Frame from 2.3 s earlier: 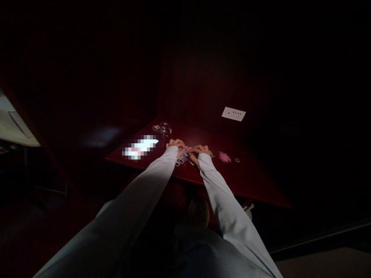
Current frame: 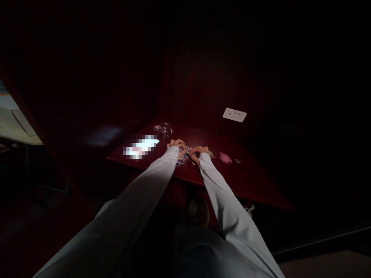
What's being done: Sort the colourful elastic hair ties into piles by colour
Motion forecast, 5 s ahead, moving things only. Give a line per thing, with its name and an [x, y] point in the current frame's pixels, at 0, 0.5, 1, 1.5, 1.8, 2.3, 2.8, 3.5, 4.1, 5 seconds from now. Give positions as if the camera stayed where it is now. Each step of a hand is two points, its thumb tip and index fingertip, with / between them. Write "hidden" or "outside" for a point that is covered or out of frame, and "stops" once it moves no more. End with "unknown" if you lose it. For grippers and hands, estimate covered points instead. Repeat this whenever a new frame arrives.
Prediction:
pink hair tie: hidden hidden hidden [194, 151] [191, 149] [203, 148] hidden hidden hidden hidden
right hand: [190, 154]/[189, 154] [190, 154]/[189, 154] [192, 151]/[190, 153] [193, 146]/[192, 149] [190, 147]/[191, 151] [204, 146]/[204, 151] [206, 149]/[207, 150] [187, 148]/[188, 150] [189, 144]/[189, 150] [191, 144]/[191, 149]

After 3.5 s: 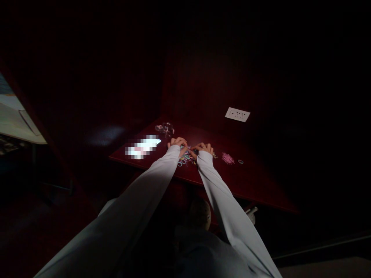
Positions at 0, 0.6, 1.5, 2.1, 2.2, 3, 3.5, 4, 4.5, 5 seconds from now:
pink hair tie: hidden hidden [192, 147] [191, 147] [190, 148] [192, 148] [208, 147] hidden hidden hidden
right hand: [188, 148]/[190, 150] [190, 144]/[191, 150] [192, 144]/[193, 149] [191, 143]/[191, 149] [190, 144]/[190, 149] [191, 144]/[191, 151] [209, 144]/[207, 150] [212, 148]/[211, 151] [193, 149]/[192, 149] [189, 150]/[187, 150]

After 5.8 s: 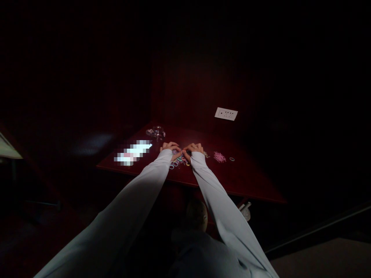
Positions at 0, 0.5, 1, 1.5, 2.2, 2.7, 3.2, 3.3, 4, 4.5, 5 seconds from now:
pink hair tie: hidden hidden [185, 151] [184, 149] [206, 149] hidden hidden hidden hidden hidden hidden
left hand: [181, 153]/[180, 153] [180, 150]/[180, 152] [179, 148]/[179, 151] [180, 149]/[181, 152] [178, 148]/[181, 145] [177, 143]/[181, 146] [171, 136]/[180, 145] [166, 134]/[177, 143] [162, 135]/[172, 143] [166, 137]/[173, 146] [168, 137]/[173, 146]
right hand: [183, 149]/[182, 151] [182, 150]/[183, 150] [185, 151]/[182, 149] [185, 148]/[184, 151] [208, 148]/[209, 152] [197, 151]/[196, 152] [187, 152]/[183, 150] [179, 156]/[172, 151] [183, 152]/[178, 150] [178, 156]/[176, 153] [185, 151]/[183, 150]

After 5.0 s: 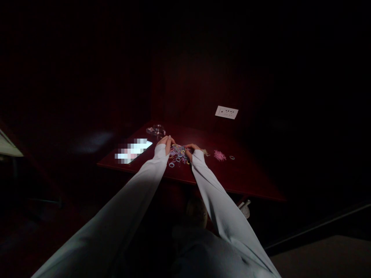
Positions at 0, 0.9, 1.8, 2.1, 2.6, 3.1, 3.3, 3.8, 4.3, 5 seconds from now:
left hand: [168, 135]/[173, 145] [169, 135]/[174, 145] [171, 134]/[175, 147] [171, 135]/[175, 147] [172, 134]/[175, 148] [172, 135]/[176, 148] [173, 136]/[176, 149] [172, 136]/[176, 149] [175, 141]/[174, 150] [173, 139]/[174, 149]
right hand: [185, 149]/[183, 148] [177, 153]/[176, 154] [177, 155]/[176, 155] [177, 155]/[176, 155] [177, 157]/[177, 157] [177, 157]/[176, 155] [178, 159]/[178, 157] [178, 159]/[177, 157] [179, 156]/[178, 154] [179, 156]/[178, 157]

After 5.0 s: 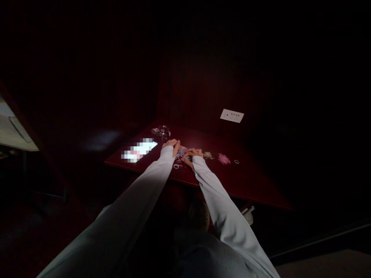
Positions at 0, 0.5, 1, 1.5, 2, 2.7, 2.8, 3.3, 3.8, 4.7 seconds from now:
left hand: [178, 141]/[178, 151] [182, 147]/[183, 152] [182, 145]/[184, 151] [182, 143]/[184, 150] [180, 141]/[183, 150] [175, 139]/[180, 143] [175, 139]/[180, 143] [176, 139]/[181, 145] [178, 143]/[180, 147] [180, 146]/[182, 150]
right hand: [183, 158]/[182, 159] [186, 151]/[186, 153] [186, 152]/[186, 151] [191, 147]/[191, 150] [212, 151]/[212, 154] [183, 156]/[183, 154] [182, 156]/[183, 154] [182, 155]/[183, 155] [186, 151]/[185, 153] [190, 152]/[190, 152]

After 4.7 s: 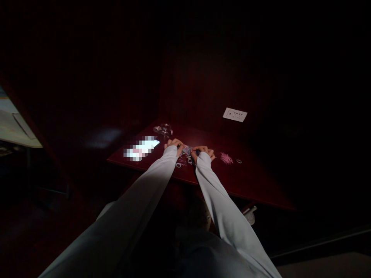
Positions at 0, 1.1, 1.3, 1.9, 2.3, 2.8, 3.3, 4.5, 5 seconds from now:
pink hair tie: hidden hidden [188, 145] [190, 145] [189, 146] [212, 152] hidden hidden hidden
right hand: [192, 151]/[192, 151] [186, 147]/[186, 150] [190, 143]/[189, 145] [190, 143]/[189, 145] [190, 143]/[189, 146] [213, 151]/[213, 152] [207, 145]/[205, 153] [183, 154]/[182, 153] [183, 150]/[184, 153]

